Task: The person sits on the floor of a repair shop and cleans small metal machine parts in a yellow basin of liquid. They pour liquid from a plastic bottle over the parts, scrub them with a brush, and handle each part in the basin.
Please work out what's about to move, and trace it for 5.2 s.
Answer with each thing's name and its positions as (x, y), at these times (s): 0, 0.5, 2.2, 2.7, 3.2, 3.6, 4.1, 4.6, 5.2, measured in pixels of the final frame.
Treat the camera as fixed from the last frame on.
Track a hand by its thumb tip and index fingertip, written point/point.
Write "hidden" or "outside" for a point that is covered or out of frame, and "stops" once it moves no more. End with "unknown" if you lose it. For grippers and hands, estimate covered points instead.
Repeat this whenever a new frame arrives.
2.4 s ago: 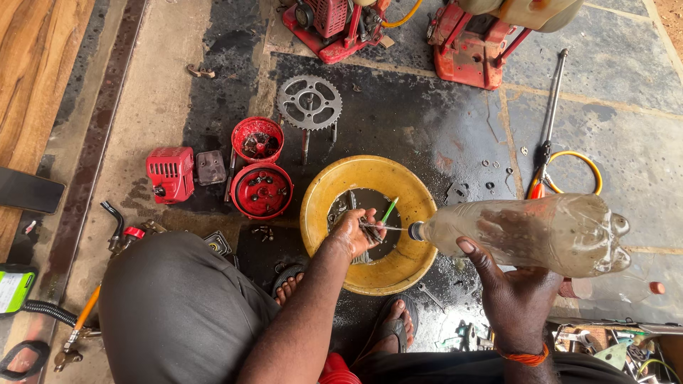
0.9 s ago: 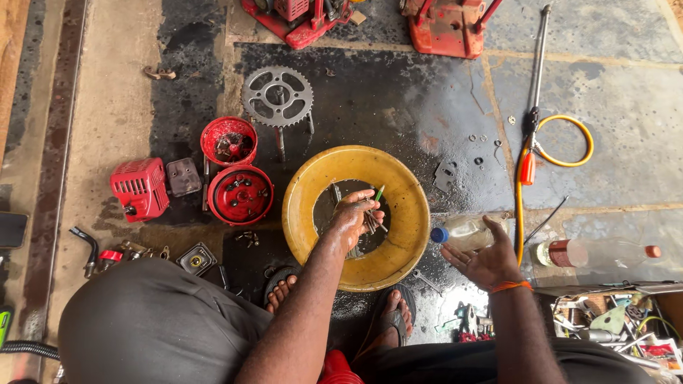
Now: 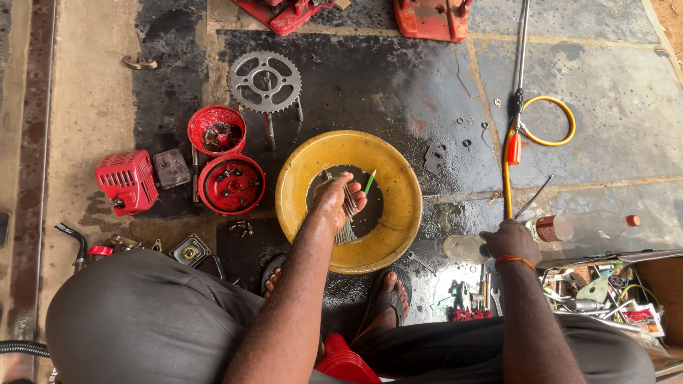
bunch of long bolts: (350, 201) (334, 195) hidden (159, 230) stops
left hand: (348, 172)/(352, 178) (334, 153)/(337, 153) (187, 211)/(186, 210) (209, 220)/(208, 214) (245, 191)/(243, 187) (255, 200)/(252, 195) (260, 191)/(258, 188) (263, 187)/(261, 178) (245, 183)/(255, 187)
right hand: (480, 233)/(501, 231) (471, 243)/(478, 231) unknown

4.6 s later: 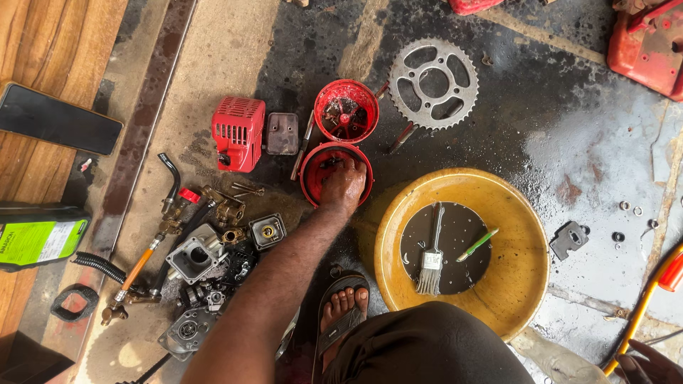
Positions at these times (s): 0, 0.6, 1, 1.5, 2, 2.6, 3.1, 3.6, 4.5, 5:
handful of small screws: hidden (337, 187) (348, 181) (389, 203) (438, 228) hidden hidden hidden (430, 236) (425, 239)
left hand: (355, 176)/(357, 165) (343, 171)/(350, 179) (368, 176)/(360, 175) (384, 84)/(374, 110) (436, 191)/(448, 200) (480, 214)/(499, 234) (505, 235)/(510, 244) (480, 227)/(495, 231) (430, 218)/(450, 217) (439, 204)/(443, 215)
right hand: (609, 335)/(628, 325) (611, 331)/(629, 323) (608, 335)/(621, 322) (469, 254)/(454, 256) (467, 241)/(449, 241) (491, 231)/(475, 220) (479, 236)/(471, 219) (502, 234)/(471, 231) (475, 243)/(460, 246) (459, 246)/(445, 237)

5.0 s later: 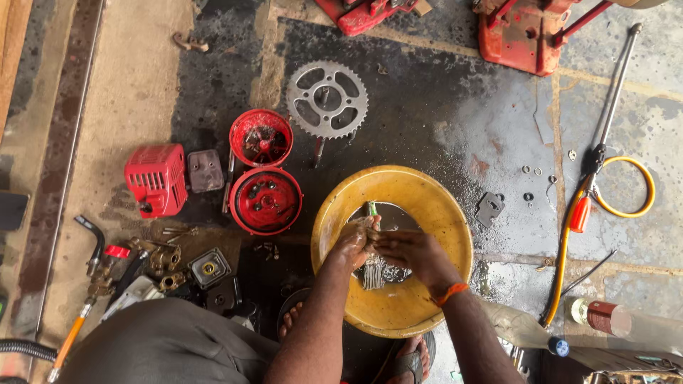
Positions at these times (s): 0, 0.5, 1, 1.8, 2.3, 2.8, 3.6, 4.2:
handful of small screws: (368, 239) hidden hidden (388, 233) (386, 236) (417, 215) (425, 226) hidden
left hand: (373, 204)/(379, 213) (351, 197)/(362, 216) (390, 205)/(401, 216) (394, 216)/(406, 216) (389, 215)/(403, 219) (412, 180)/(447, 200) (424, 191)/(449, 211) (464, 211)/(475, 216)
right hand: (396, 238)/(384, 233) (399, 233)/(389, 238) (416, 224)/(410, 230) (430, 242)/(422, 235) (419, 257)/(413, 253) (431, 250)/(419, 251) (428, 250)/(418, 251) (438, 247)/(428, 247)

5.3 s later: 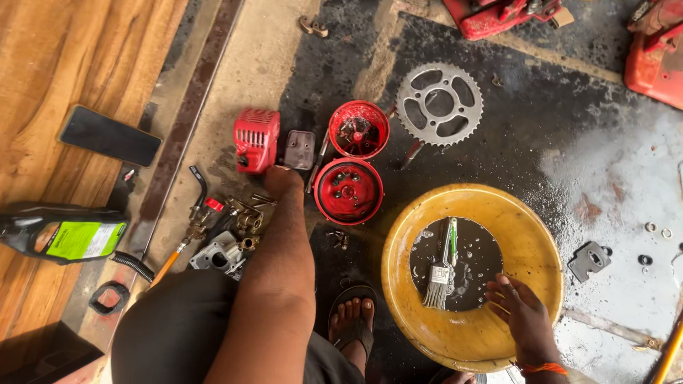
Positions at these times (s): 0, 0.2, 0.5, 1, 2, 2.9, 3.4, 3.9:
left hand: (281, 166)/(280, 165) (280, 167)/(278, 166) (278, 171)/(272, 168) (325, 187)/(316, 190) (342, 233)/(336, 224) (350, 202)/(349, 222) (361, 232)/(349, 228) (348, 214)/(361, 234)
right hand: (505, 282)/(497, 278) (501, 282)/(493, 280) (500, 282)/(492, 281) (491, 270)/(484, 267) (488, 281)/(483, 279) (478, 267)/(473, 265) (487, 282)/(481, 280) (488, 275)/(483, 274)

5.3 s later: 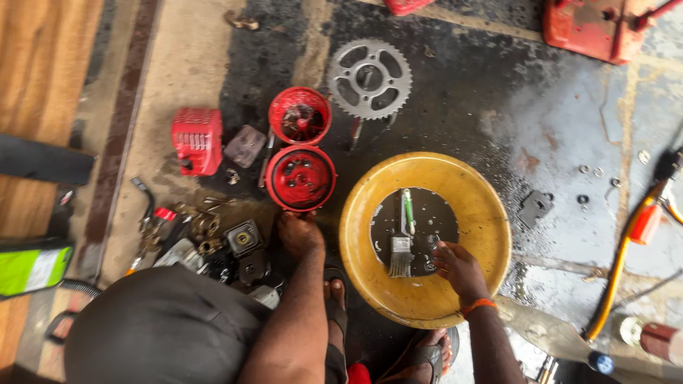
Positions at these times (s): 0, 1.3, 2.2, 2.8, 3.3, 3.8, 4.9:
left hand: (312, 209)/(296, 212) (403, 198)/(417, 206) (439, 208)/(454, 204) (427, 214)/(441, 212) (420, 214)/(434, 214) (400, 198)/(416, 196) (399, 188)/(414, 194)
right hand: (440, 244)/(436, 244) (453, 233)/(441, 234) (428, 213)/(436, 192) (427, 225)/(435, 208) (422, 214)/(433, 208) (458, 227)/(441, 228) (434, 236)/(422, 236)

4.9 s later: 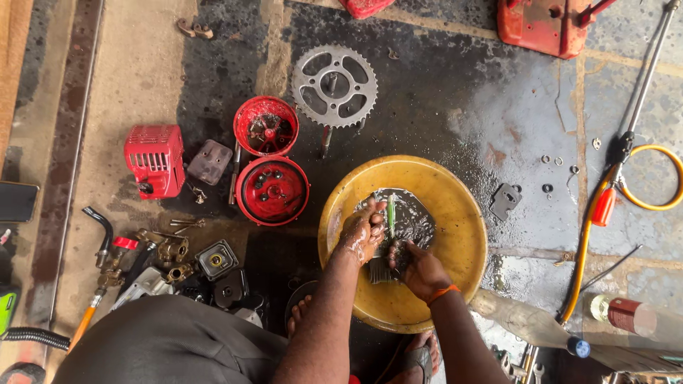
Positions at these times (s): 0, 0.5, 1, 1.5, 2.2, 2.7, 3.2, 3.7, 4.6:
handful of short bolts: (376, 226) (383, 222) (390, 217) (398, 213) (416, 232) (431, 249) hidden hidden hidden
left hand: (375, 192)/(390, 197) (377, 190)/(386, 209) (375, 191)/(380, 199) (400, 198)/(415, 190) (444, 199)/(454, 212) (399, 179)/(419, 198) (450, 189)/(419, 212) (387, 234)/(377, 229) (462, 197)/(444, 180)
right hand: (412, 236)/(401, 237) (426, 222)/(415, 217) (408, 229)/(399, 233) (453, 235)/(435, 221) (447, 226)/(427, 211) (456, 230)/(426, 216) (457, 234)/(452, 230) (426, 254)/(424, 253) (522, 243)/(499, 234)

